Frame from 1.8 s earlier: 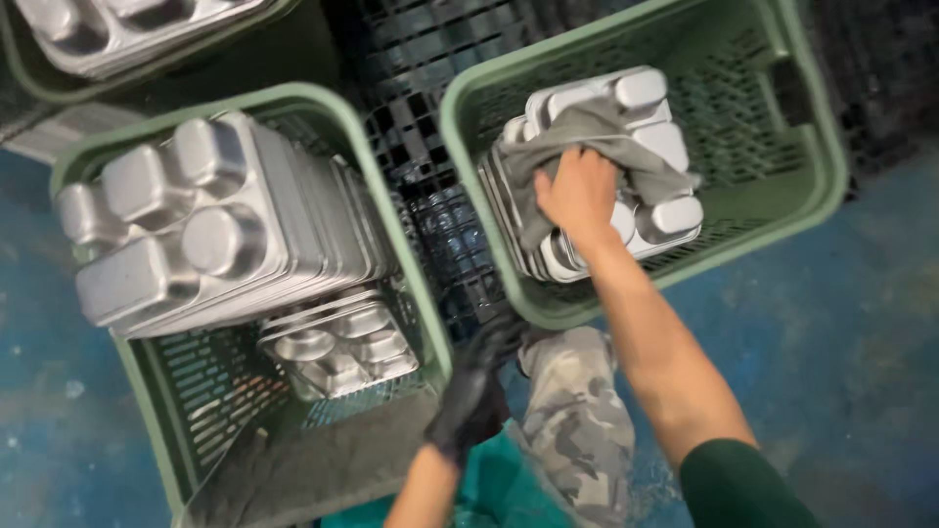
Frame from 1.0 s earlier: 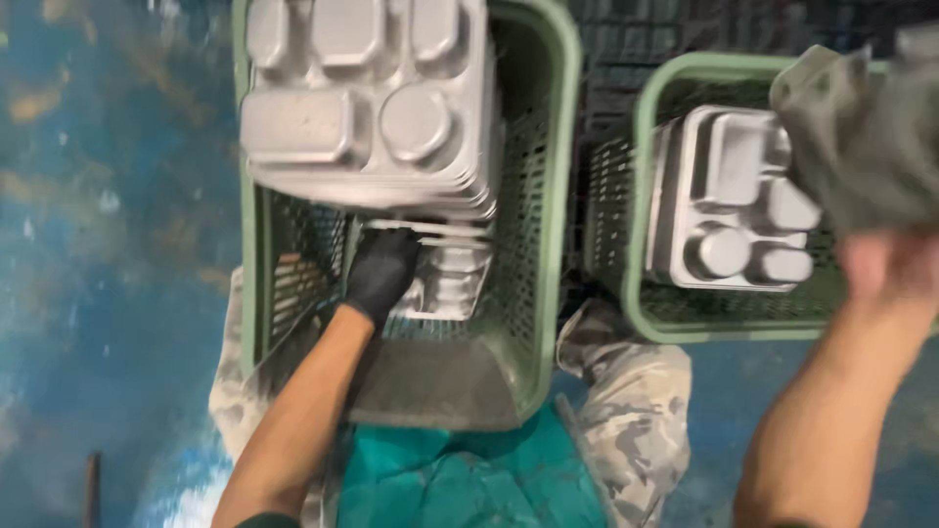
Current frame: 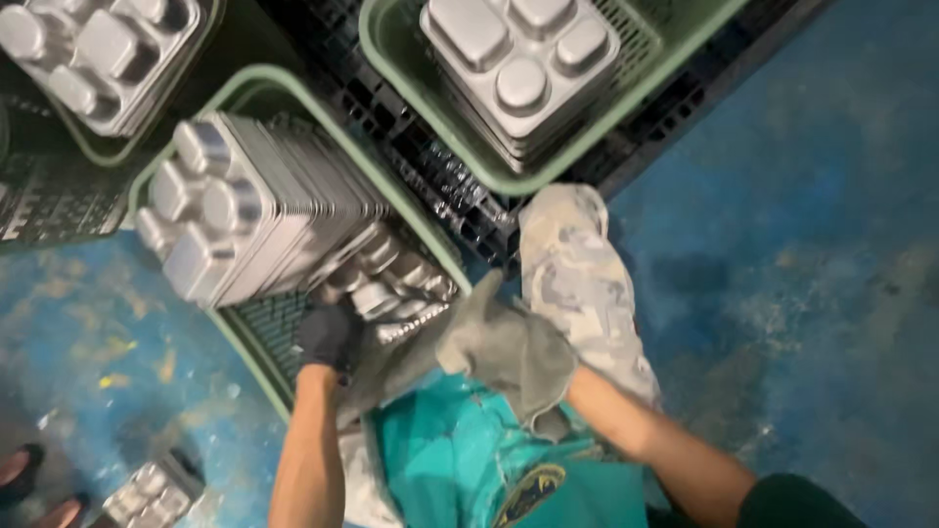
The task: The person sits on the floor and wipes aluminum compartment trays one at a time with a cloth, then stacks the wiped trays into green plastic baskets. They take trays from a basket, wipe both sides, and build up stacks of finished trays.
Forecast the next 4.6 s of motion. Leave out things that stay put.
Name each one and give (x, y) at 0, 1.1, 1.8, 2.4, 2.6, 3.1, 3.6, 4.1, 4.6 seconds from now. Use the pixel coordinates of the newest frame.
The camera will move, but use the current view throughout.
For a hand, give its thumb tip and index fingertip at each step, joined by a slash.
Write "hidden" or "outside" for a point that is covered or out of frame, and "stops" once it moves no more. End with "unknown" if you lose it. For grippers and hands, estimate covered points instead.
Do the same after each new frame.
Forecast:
gray-green cloth: (511, 352) (619, 410) (576, 424) outside outside (417, 368) (301, 434) outside outside
aluminum compartment tray: (389, 323) (304, 481) (348, 481) (253, 454) (230, 385) (276, 457) (299, 442) (232, 514) (274, 516)
left hand: (356, 313)/(347, 293) outside outside/(298, 515) outside (292, 515)/(286, 522) outside outside/(253, 489) outside outside
right hand: (481, 327)/(450, 318) (630, 354)/(582, 317) (583, 378)/(547, 338) outside outside (332, 383)/(326, 346) (272, 500)/(222, 467) outside/(171, 521) outside

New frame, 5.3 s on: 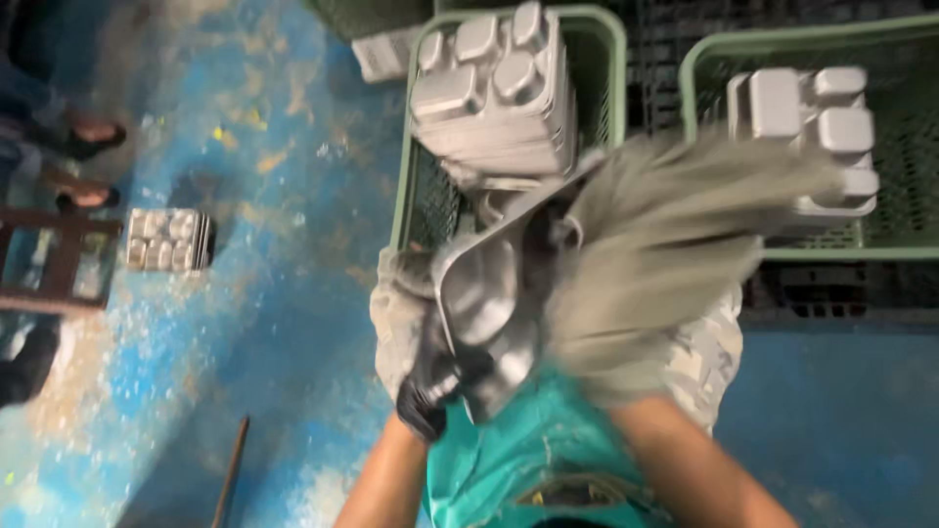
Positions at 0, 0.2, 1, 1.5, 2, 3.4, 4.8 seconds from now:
gray-green cloth: (660, 249) (497, 327) (568, 268) (552, 280) (558, 259) (613, 261) (590, 287)
aluminum compartment tray: (506, 286) (491, 270) (468, 288) (436, 256) (474, 254) (532, 116) (558, 131)
left hand: (496, 353)/(480, 277) (495, 366)/(484, 278) (414, 387)/(408, 304) (409, 348)/(395, 285) (458, 240)/(446, 196) (531, 273)/(521, 274) (480, 263)/(480, 276)
right hand: (518, 349)/(553, 253) (502, 359)/(522, 264) (514, 280)/(534, 211) (476, 335)/(479, 276) (511, 298)/(509, 263) (531, 280)/(556, 235) (479, 314)/(518, 250)

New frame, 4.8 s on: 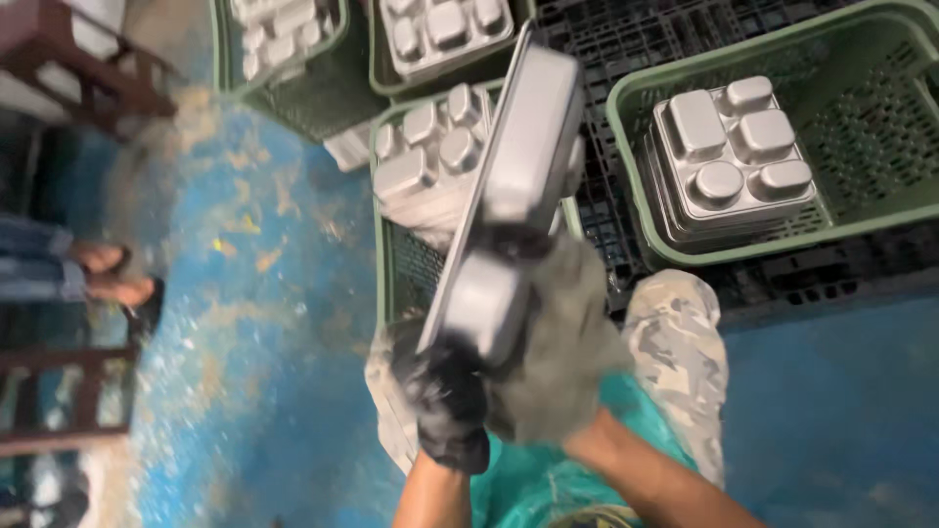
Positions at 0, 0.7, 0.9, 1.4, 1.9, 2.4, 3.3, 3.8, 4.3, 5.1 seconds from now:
gray-green cloth: (555, 340) (821, 292) (847, 244) (806, 288) (704, 120) (786, 195) (732, 450) (711, 445) (647, 418) (540, 374)
aluminum compartment tray: (506, 198) (733, 243) (739, 207) (720, 112) (740, 149) stops
aluminum compartment tray: hidden hidden hidden (515, 230) (515, 230) (506, 256) (484, 359) (480, 363) (543, 375) (467, 278)
left hand: (453, 336)/(457, 347) (622, 342)/(586, 345) (655, 262)/(636, 301) (661, 156)/(678, 171) (547, 245)/(548, 247) (517, 270)/(509, 257) (482, 461)/(470, 446) (470, 407)/(472, 372) (524, 463)/(493, 400) (488, 386)/(450, 334)
right hand: (458, 387)/(481, 319) (723, 259)/(776, 204) (796, 242)/(821, 216) (845, 235)/(841, 261) (675, 136)/(732, 111) (834, 179)/(787, 170) (784, 408)/(745, 370) (705, 436)/(675, 397) (534, 400)/(512, 410) (553, 345)/(530, 327)

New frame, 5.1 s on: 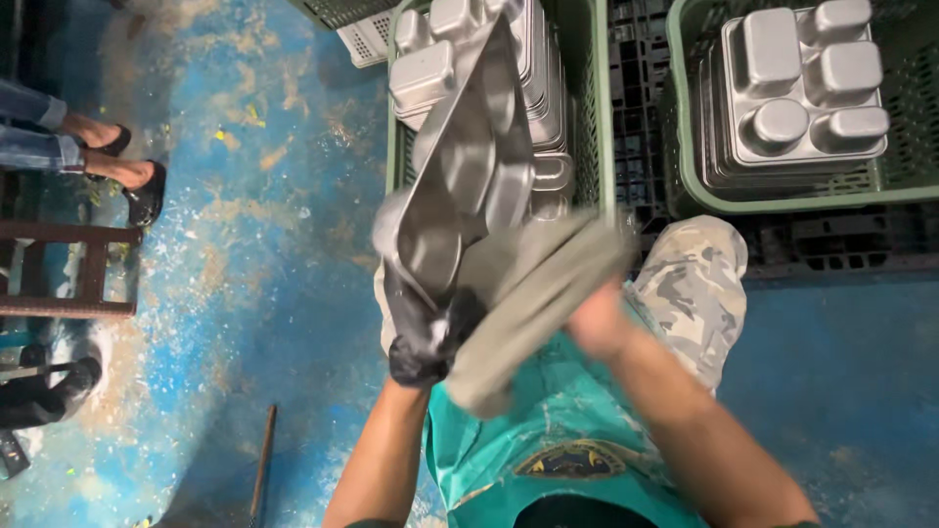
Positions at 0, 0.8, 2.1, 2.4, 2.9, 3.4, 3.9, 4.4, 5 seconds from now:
gray-green cloth: (528, 301) (470, 170) (447, 223) (432, 231) (433, 193) (553, 143) (466, 338) (666, 121) outside
aluminum compartment tray: (462, 183) (445, 264) (431, 244) (444, 253) (451, 164) (462, 202) (465, 152) (546, 233) (546, 151)
left hand: (469, 306)/(434, 244) (387, 344)/(388, 329) (416, 322)/(397, 248) (390, 273)/(407, 242) (410, 196)/(409, 171) (443, 288)/(409, 196) (454, 226)/(428, 177) (506, 220)/(512, 225) (495, 294)/(491, 289)
right hand: (547, 270)/(526, 249) (486, 167)/(485, 131) (435, 308)/(441, 205) (446, 303)/(438, 240) (451, 264)/(438, 202) (516, 235)/(504, 224) (472, 347)/(444, 288) (624, 129)/(624, 112) (692, 10)/outside

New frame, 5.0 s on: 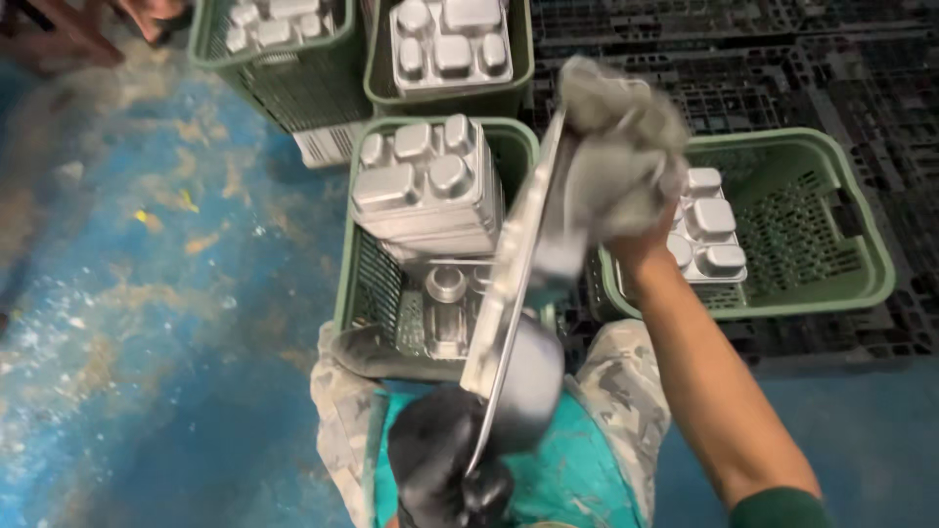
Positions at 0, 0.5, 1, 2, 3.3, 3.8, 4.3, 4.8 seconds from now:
gray-green cloth: (616, 154) (576, 281) (554, 285) (542, 305) (696, 252) (647, 340) (620, 347) (596, 353)
aluminum compartment tray: (525, 293) (533, 291) (478, 264) (475, 265) (552, 268) (556, 259) (707, 264) (642, 201)
left hand: (487, 424)/(477, 416) (481, 445)/(471, 431) (441, 351)/(450, 354) (390, 413)/(380, 400) (423, 340)/(442, 355) (474, 296)/(449, 274) (638, 339)/(616, 354) (585, 267)/(576, 241)
right hand: (616, 185)/(609, 171) (556, 301)/(524, 302) (503, 336)/(505, 304) (535, 296)/(523, 275) (676, 266)/(678, 244) (652, 348)/(621, 366) (655, 272)/(656, 264) (641, 323)/(616, 322)

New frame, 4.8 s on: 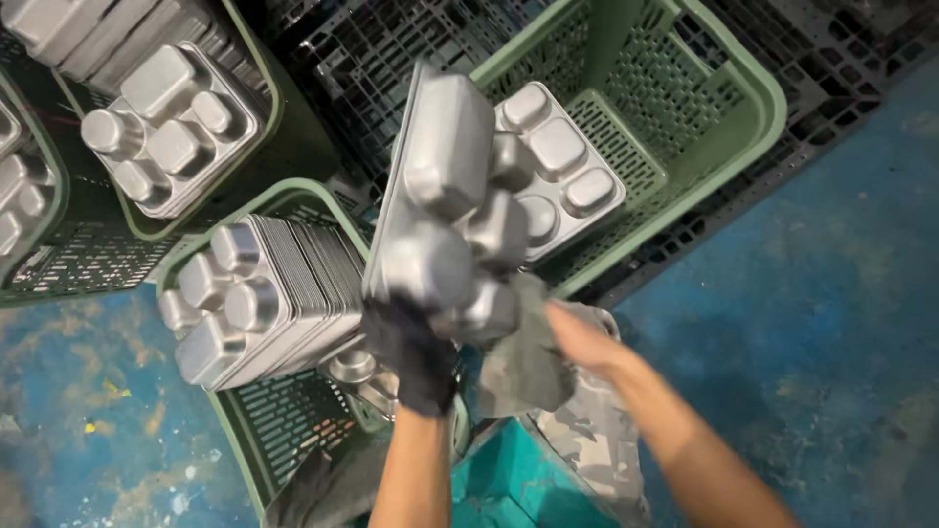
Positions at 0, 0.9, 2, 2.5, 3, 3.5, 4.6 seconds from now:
gray-green cloth: (521, 359) (497, 167) (544, 480) (596, 95) (530, 134) (535, 159) outside
aluminum compartment tray: (448, 205) (534, 168) stops
aluminum compartment tray: hidden (368, 347) (397, 383) (409, 384) (406, 407) (337, 494) outside
left hand: (442, 307)/(413, 286) (376, 357)/(370, 344) (400, 384)/(389, 368) (399, 395)/(391, 377) (404, 419)/(394, 402) (316, 502)/(309, 483) outside
right hand: (548, 301)/(528, 307) (481, 199)/(489, 177) (572, 458)/(541, 446) (552, 149)/(556, 117) (546, 123)/(594, 105) (629, 131)/(578, 120) (607, 476)/(544, 452)

